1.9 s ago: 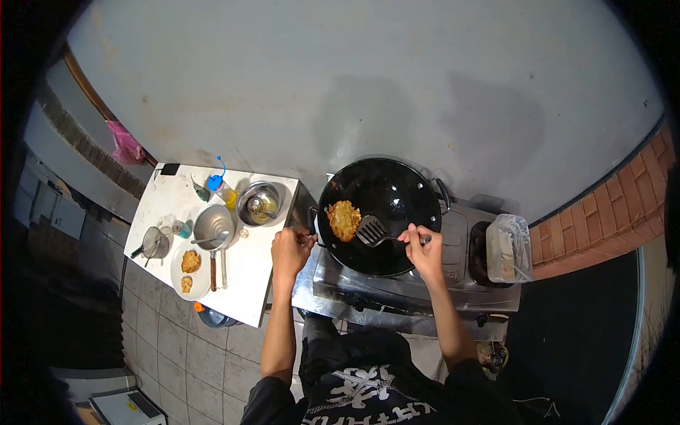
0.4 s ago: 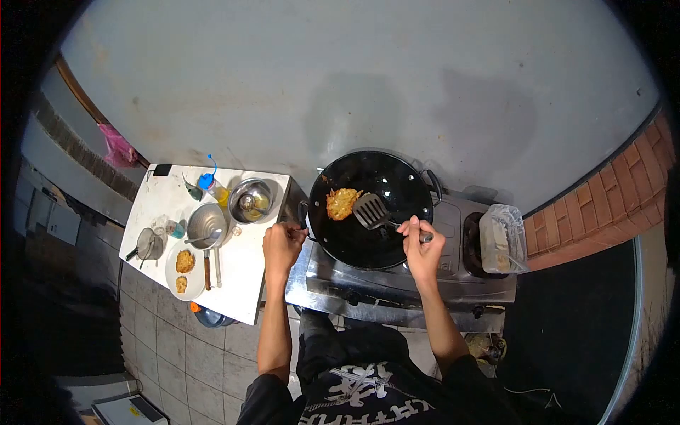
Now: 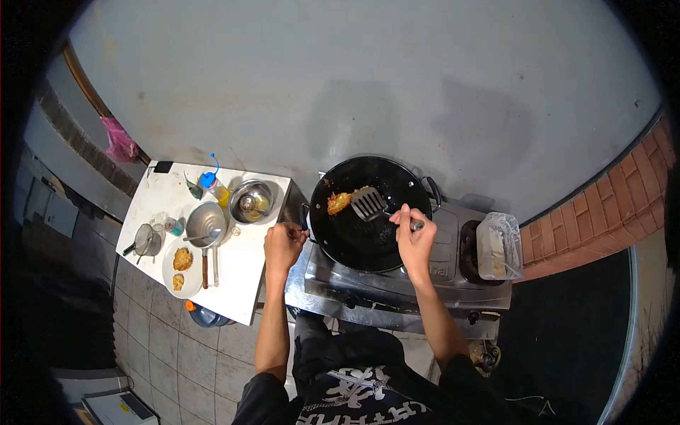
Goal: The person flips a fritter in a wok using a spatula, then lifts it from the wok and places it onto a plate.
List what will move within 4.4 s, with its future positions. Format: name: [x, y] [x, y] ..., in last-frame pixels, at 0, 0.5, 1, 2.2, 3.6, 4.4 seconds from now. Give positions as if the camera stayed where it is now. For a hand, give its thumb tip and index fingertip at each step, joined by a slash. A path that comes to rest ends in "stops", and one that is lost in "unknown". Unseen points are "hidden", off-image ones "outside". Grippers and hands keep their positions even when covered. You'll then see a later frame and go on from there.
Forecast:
black slotted spatula: [379, 209] [375, 202] [412, 215] [379, 232] [379, 228] [368, 231]
large golden fritter: [339, 203] [358, 220] [371, 221] [342, 209] [338, 209] [329, 208]
right hand: [403, 207]/[394, 221] [392, 196]/[387, 210] [422, 211]/[426, 223] [402, 218]/[397, 229] [402, 222]/[399, 228] [395, 231]/[391, 241]

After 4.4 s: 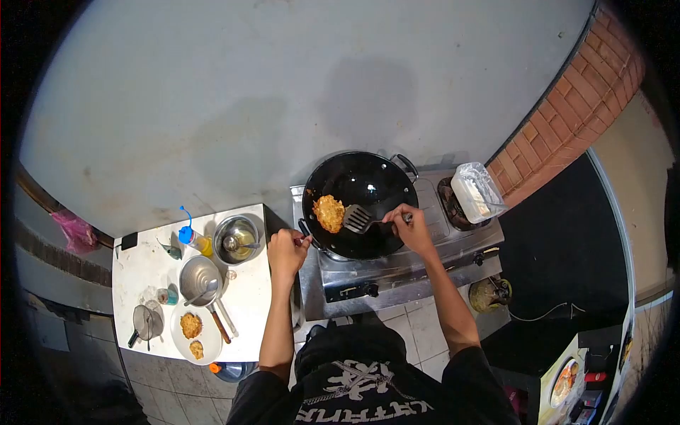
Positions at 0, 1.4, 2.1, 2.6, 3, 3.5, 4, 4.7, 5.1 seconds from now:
black slotted spatula: [369, 221] [366, 231] [369, 232] [363, 229] [360, 221] [362, 227] [369, 219] [373, 215] [389, 214]
large golden fritter: [328, 214] [329, 228] [330, 227] [327, 217] [325, 207] [326, 215] [333, 202] [341, 215] [352, 216]
right hand: [393, 211]/[392, 221] [393, 225]/[384, 238] [388, 243]/[379, 247] [380, 231]/[372, 243] [378, 221]/[370, 232] [377, 231]/[370, 240] [387, 228]/[380, 233] [369, 246]/[371, 242] [401, 228]/[398, 229]

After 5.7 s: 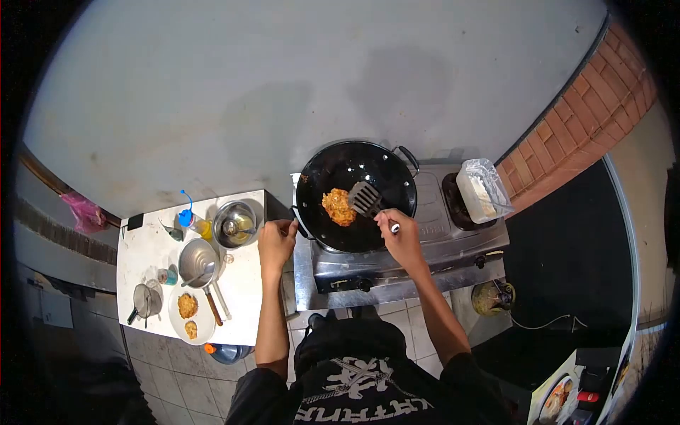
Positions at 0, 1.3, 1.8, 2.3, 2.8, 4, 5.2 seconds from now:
right hand: [380, 217]/[381, 220] [391, 204]/[388, 215] [389, 200]/[394, 212] [387, 196]/[390, 205] [387, 201]/[394, 210] [388, 203]/[395, 212] [384, 202]/[389, 208]

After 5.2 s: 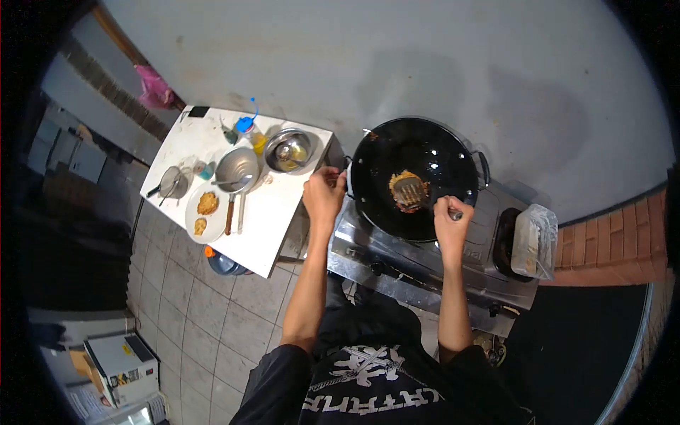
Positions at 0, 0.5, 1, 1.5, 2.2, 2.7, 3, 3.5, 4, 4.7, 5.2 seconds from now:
black slotted spatula: [419, 195] [414, 195] [417, 195] [421, 199] [423, 197] [439, 197] [443, 194] [462, 194] [456, 204] [443, 199] [462, 202]
left hand: [343, 173]/[335, 173] [346, 175]/[337, 173] [344, 177]/[336, 173] [344, 172]/[336, 175] [342, 174]/[334, 175] [350, 230]/[345, 233] [374, 269]/[364, 267] [378, 276]/[362, 274] [378, 274]/[363, 270] [376, 271]/[367, 267] [372, 280]/[361, 277]
right hand: [440, 198]/[441, 206] [431, 190]/[425, 203] [429, 196]/[429, 203] [440, 200]/[435, 210] [440, 200]/[438, 214] [460, 199]/[454, 214] [463, 197]/[455, 211] [484, 206]/[473, 215] [469, 206]/[462, 217] [455, 198]/[451, 209] [472, 195]/[475, 207]

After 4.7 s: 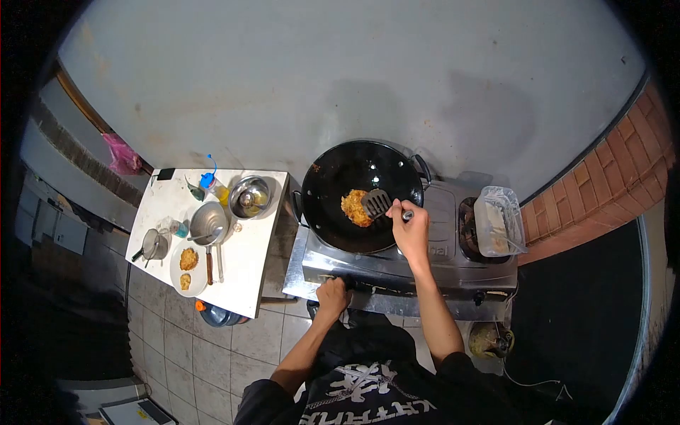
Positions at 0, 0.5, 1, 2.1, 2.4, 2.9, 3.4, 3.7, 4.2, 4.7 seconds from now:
black slotted spatula: [385, 207] [398, 204] [382, 204] [371, 205] [363, 211] [359, 213] [363, 206] [365, 205] [372, 193] [370, 204]
large golden fritter: [357, 208] [357, 208] [358, 207] [351, 193] [343, 191] [342, 187] [348, 181] [350, 184] [352, 192] [355, 199]
left hand: [350, 290]/[340, 288] [346, 298]/[336, 298] [284, 214]/[277, 214] [298, 206]/[288, 206] stops
right hand: [395, 203]/[395, 215] [405, 196]/[412, 206] [376, 177]/[388, 186] [379, 195]/[385, 207] [379, 199]/[380, 213] [387, 206]/[376, 218] [377, 203]/[370, 215] [372, 202]/[374, 214] [378, 184]/[387, 194] [371, 189]/[381, 198]

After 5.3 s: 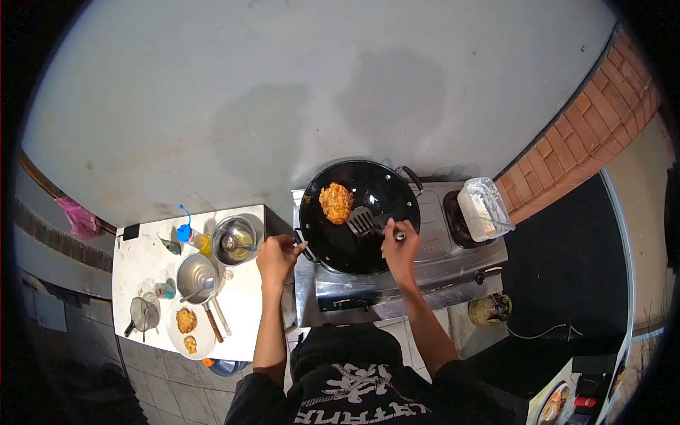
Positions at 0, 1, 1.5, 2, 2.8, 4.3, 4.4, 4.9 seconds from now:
black slotted spatula: [370, 225] [363, 222] [356, 222] [351, 225] [364, 224] [361, 232] [360, 232] [355, 228]
large golden fritter: [336, 203] [336, 191] [332, 190] [323, 193] [346, 219] [339, 199] [338, 199] [338, 192]
right hand: [390, 220]/[387, 236] [387, 223]/[377, 234] [374, 224]/[367, 234] [373, 225]/[365, 237] [378, 227]/[373, 239] [371, 229]/[374, 240] [371, 229]/[373, 239] [365, 224]/[366, 235]

